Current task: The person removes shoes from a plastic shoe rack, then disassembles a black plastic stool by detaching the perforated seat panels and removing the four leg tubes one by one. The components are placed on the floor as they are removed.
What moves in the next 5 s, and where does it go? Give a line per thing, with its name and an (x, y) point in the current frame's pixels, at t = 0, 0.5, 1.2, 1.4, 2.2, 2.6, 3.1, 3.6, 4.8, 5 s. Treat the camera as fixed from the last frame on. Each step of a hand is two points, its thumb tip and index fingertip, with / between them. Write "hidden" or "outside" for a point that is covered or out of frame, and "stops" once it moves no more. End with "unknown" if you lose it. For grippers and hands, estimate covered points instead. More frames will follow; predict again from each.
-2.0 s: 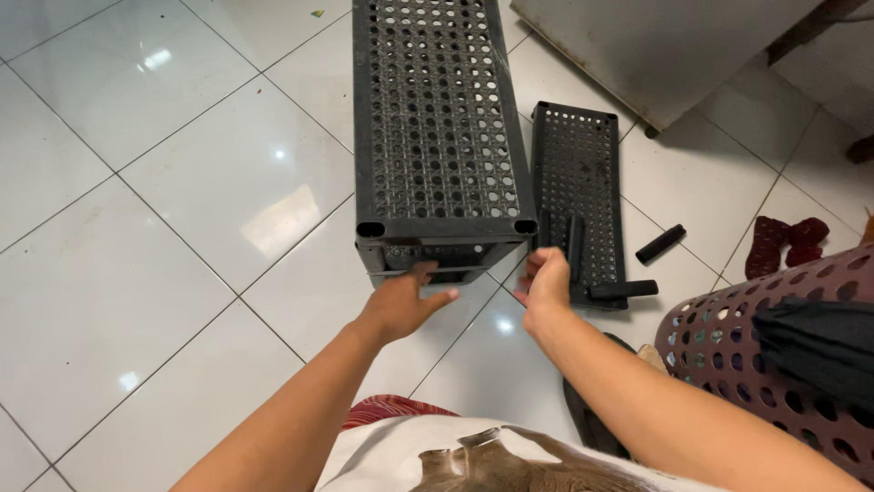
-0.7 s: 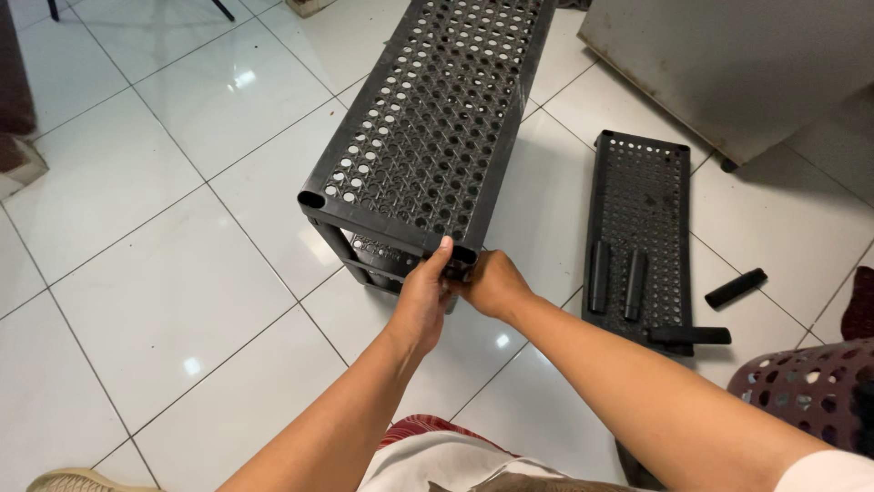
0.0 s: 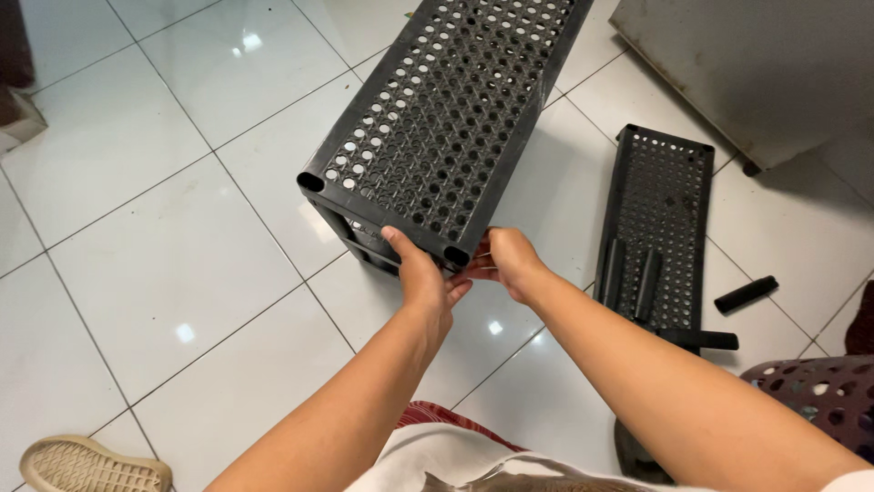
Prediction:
black perforated shelf panel: (451, 109) (439, 103) (475, 98) (477, 103) (416, 152) (369, 178) (398, 153) (479, 116) (482, 118) (486, 124)
black plastic shoe rack: (382, 251) (378, 248) (375, 236) (382, 232) (429, 251) (408, 266) (414, 254) (452, 211) (455, 212) (459, 215)
black plastic leg tube: hidden hidden hidden hidden hidden hidden hidden (566, 297) (613, 305) (617, 309)
black plastic leg tube: (450, 276) (441, 276) (425, 263) (432, 261) hidden hidden hidden hidden hidden hidden
left hand: (389, 231)/(435, 246) (443, 241)/(459, 247) (417, 244)/(438, 247) (399, 238)/(442, 247) (254, 231)/(263, 246) (339, 242)/(346, 254) (441, 209)/(457, 229) (514, 268)/(521, 235) (573, 308)/(557, 293) (568, 308)/(548, 302)
right hand: (484, 235)/(465, 243) (456, 206)/(452, 246) (487, 212)/(487, 250) (479, 209)/(478, 241) (616, 136)/(606, 150) (587, 155)/(558, 173) (615, 205)/(587, 218) (617, 233)/(599, 265) (639, 225)/(599, 267) (640, 235)/(601, 279)

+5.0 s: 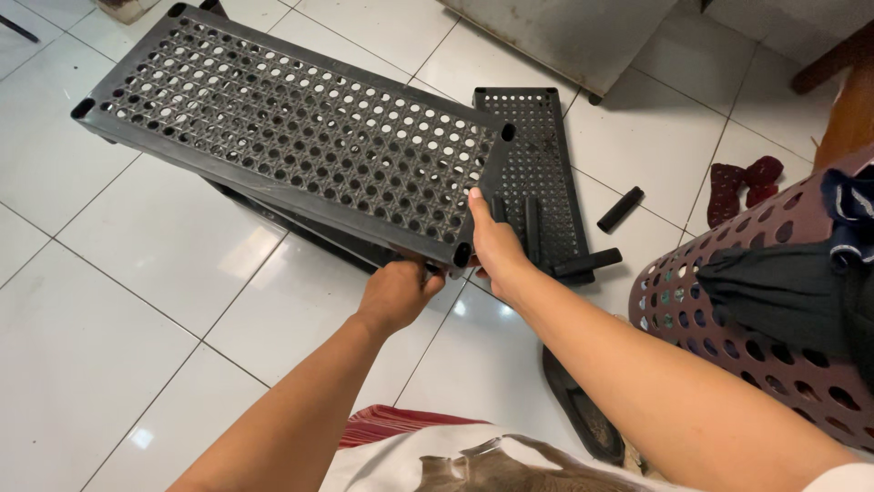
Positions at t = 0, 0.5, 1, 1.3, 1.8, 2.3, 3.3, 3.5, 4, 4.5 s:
black perforated shelf panel: (300, 130) (309, 141) (273, 150) (270, 157) (256, 159) (271, 158) (314, 148) (425, 96) (580, 163) (563, 192)
black plastic shoe rack: (307, 225) (331, 240) (331, 240) (331, 240) (331, 240) (331, 240) (331, 240) (331, 240) (332, 167) (339, 168)
black plastic leg tube: (430, 272) (429, 257) (429, 257) (429, 257) (429, 257) (429, 257) (429, 257) (429, 257) (382, 292) (421, 284)
black plastic leg tube: hidden hidden (501, 177) (517, 184) hidden hidden hidden hidden (540, 135) (540, 135)
left hand: (440, 280)/(424, 281) (389, 286)/(370, 312) (500, 208)/(488, 168) (483, 218)/(468, 208) (485, 223)/(466, 213) (491, 208)/(468, 196) (463, 101)/(469, 55) (427, 90)/(423, 31) (413, 243)/(403, 240) (428, 278)/(405, 281)
right hand: (473, 194)/(458, 244) (517, 138)/(503, 151) (479, 219)/(477, 193) (468, 241)/(474, 218) (462, 243)/(471, 228) (465, 236)/(472, 228) (523, 200)/(516, 191) (581, 184)/(590, 182) (618, 233)/(612, 221) (608, 273)/(608, 284)

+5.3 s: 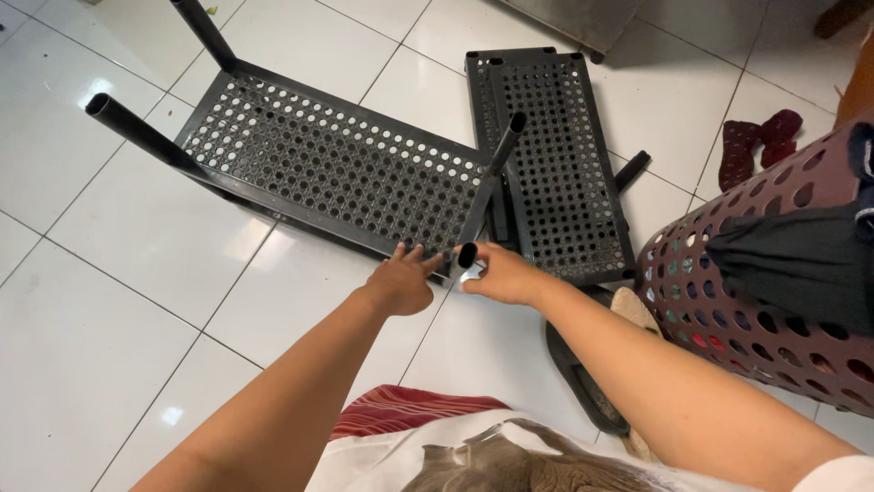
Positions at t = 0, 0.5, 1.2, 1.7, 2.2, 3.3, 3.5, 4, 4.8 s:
black plastic shoe rack: (339, 164) (337, 162) (312, 257) (305, 253) (305, 236) (314, 223) (315, 233) stops
black plastic leg tube: (464, 260) (457, 252) (479, 310) (487, 285) (486, 274) (560, 233) (565, 215) stops
black plastic leg tube: (505, 145) (505, 145) (505, 145) (505, 145) (505, 145) (505, 145) (505, 145) (509, 91) (483, 101)
left hand: (421, 287)/(435, 251) (394, 290)/(413, 238) (429, 328)/(425, 286) (462, 309)/(465, 258) (465, 291)/(464, 244) (474, 302)/(470, 238) (478, 306)/(470, 235) (471, 242)/(468, 180) (472, 245)/(471, 182)
right hand: (460, 289)/(454, 250) (445, 279)/(447, 261) (465, 329)/(466, 322) (456, 276)/(465, 287) (458, 266)/(465, 280) (544, 228)/(547, 226) (553, 224)/(582, 200) (468, 180)/(483, 168) (475, 161)/(476, 175)

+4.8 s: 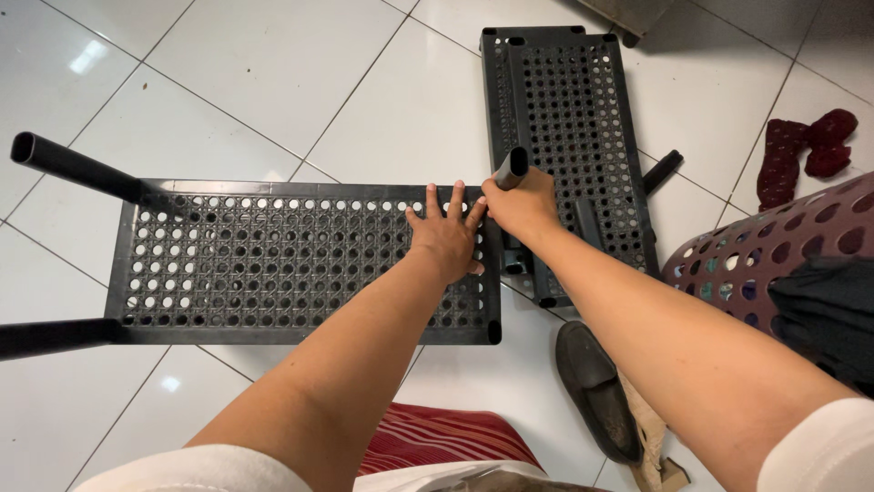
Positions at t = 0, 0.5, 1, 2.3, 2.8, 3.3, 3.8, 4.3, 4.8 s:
black plastic shoe rack: (307, 264) (308, 263) hidden (306, 266) (319, 273) (352, 271) (359, 261) (351, 253) (353, 253)
black plastic leg tube: (511, 169) (509, 171) (509, 172) (529, 215) (489, 92) stops
black plastic leg tube: (55, 336) (55, 336) (55, 336) (55, 336) (48, 368) (142, 391) (183, 368) (143, 372) (156, 365)
right hand: (489, 179)/(490, 194) (489, 180)/(495, 194) (490, 181)/(493, 187) (526, 249)/(533, 249) (481, 204)/(502, 212) (381, 216)/(386, 197) (223, 339)/(204, 284) (173, 383)/(198, 355) (171, 374)/(194, 357)

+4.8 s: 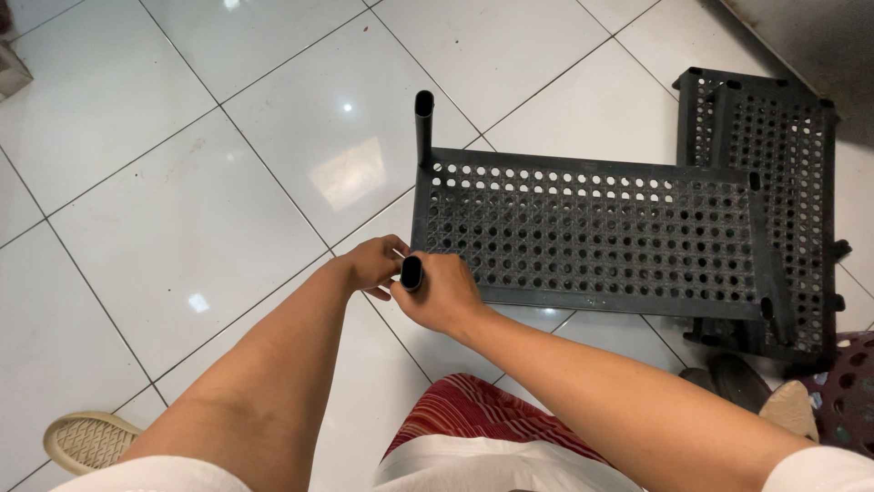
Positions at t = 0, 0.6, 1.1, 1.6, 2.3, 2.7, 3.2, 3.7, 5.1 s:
black plastic shoe rack: (590, 235) (583, 245) (544, 260) (559, 273) (573, 265) (574, 248) (567, 244) (571, 245) (577, 254)
black plastic leg tube: (425, 128) (425, 128) (425, 128) (425, 128) (385, 186) (389, 171) (391, 168) (395, 161) (404, 176)
black plastic leg tube: (412, 275) (408, 337) stops
left hand: (410, 265)/(410, 255) (406, 270)/(407, 265) (394, 323)/(384, 323) (396, 244)/(375, 232) (410, 221)/(404, 226) (406, 214)/(403, 225) (400, 214)/(403, 227) (402, 214)/(402, 228) (419, 162)/(419, 183)
right hand: (399, 287)/(412, 279) (451, 280)/(418, 240) (495, 222)/(479, 181) (470, 231)/(464, 181) (394, 211)/(396, 184) (364, 178)/(382, 186) (374, 167)/(384, 182) (379, 161)/(389, 178) (404, 248)/(417, 196)

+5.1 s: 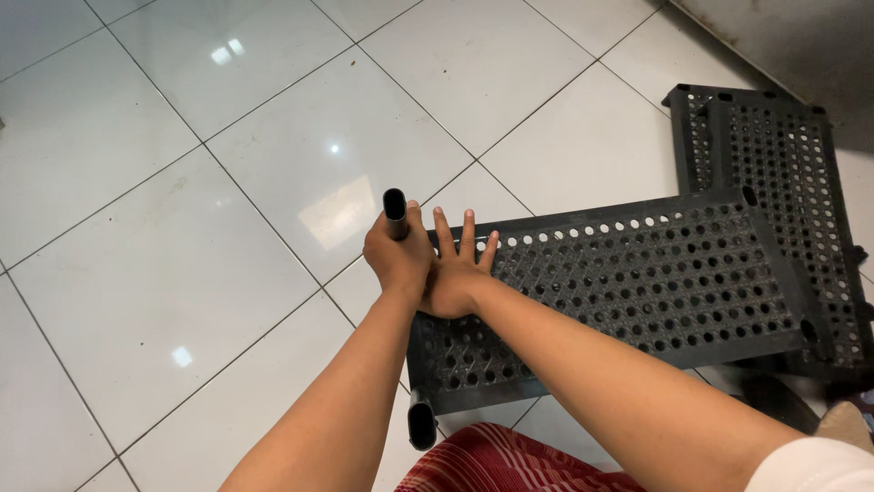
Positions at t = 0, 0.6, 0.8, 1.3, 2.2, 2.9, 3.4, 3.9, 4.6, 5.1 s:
black plastic shoe rack: (601, 298) (605, 291) (600, 296) (601, 293) (588, 287) (606, 302) (620, 318) (591, 338) (577, 307) (563, 311)
black plastic leg tube: (396, 221) (400, 222) (397, 231) (396, 235) (392, 222) (335, 230) (351, 268) (429, 290) (389, 322) (372, 326)
black plastic leg tube: (421, 421) (421, 421) (421, 421) (421, 421) (421, 421) (421, 421) (421, 421) (421, 421) (357, 342) (349, 349)
left hand: (412, 205)/(414, 228) (412, 223)/(413, 220) (375, 203)/(402, 215) (405, 212)/(398, 227) (418, 217)/(406, 228) (347, 202)/(350, 213) (365, 241)/(370, 239) (348, 320)/(408, 300) (395, 326)/(388, 364) (381, 331)/(375, 359)
right hand: (401, 303)/(412, 241) (390, 308)/(415, 223) (390, 309)/(412, 224) (386, 306)/(410, 227) (387, 300)/(407, 234) (384, 308)/(403, 225) (409, 325)/(411, 233) (427, 340)/(435, 325) (398, 377)/(405, 301) (381, 388)/(380, 295)

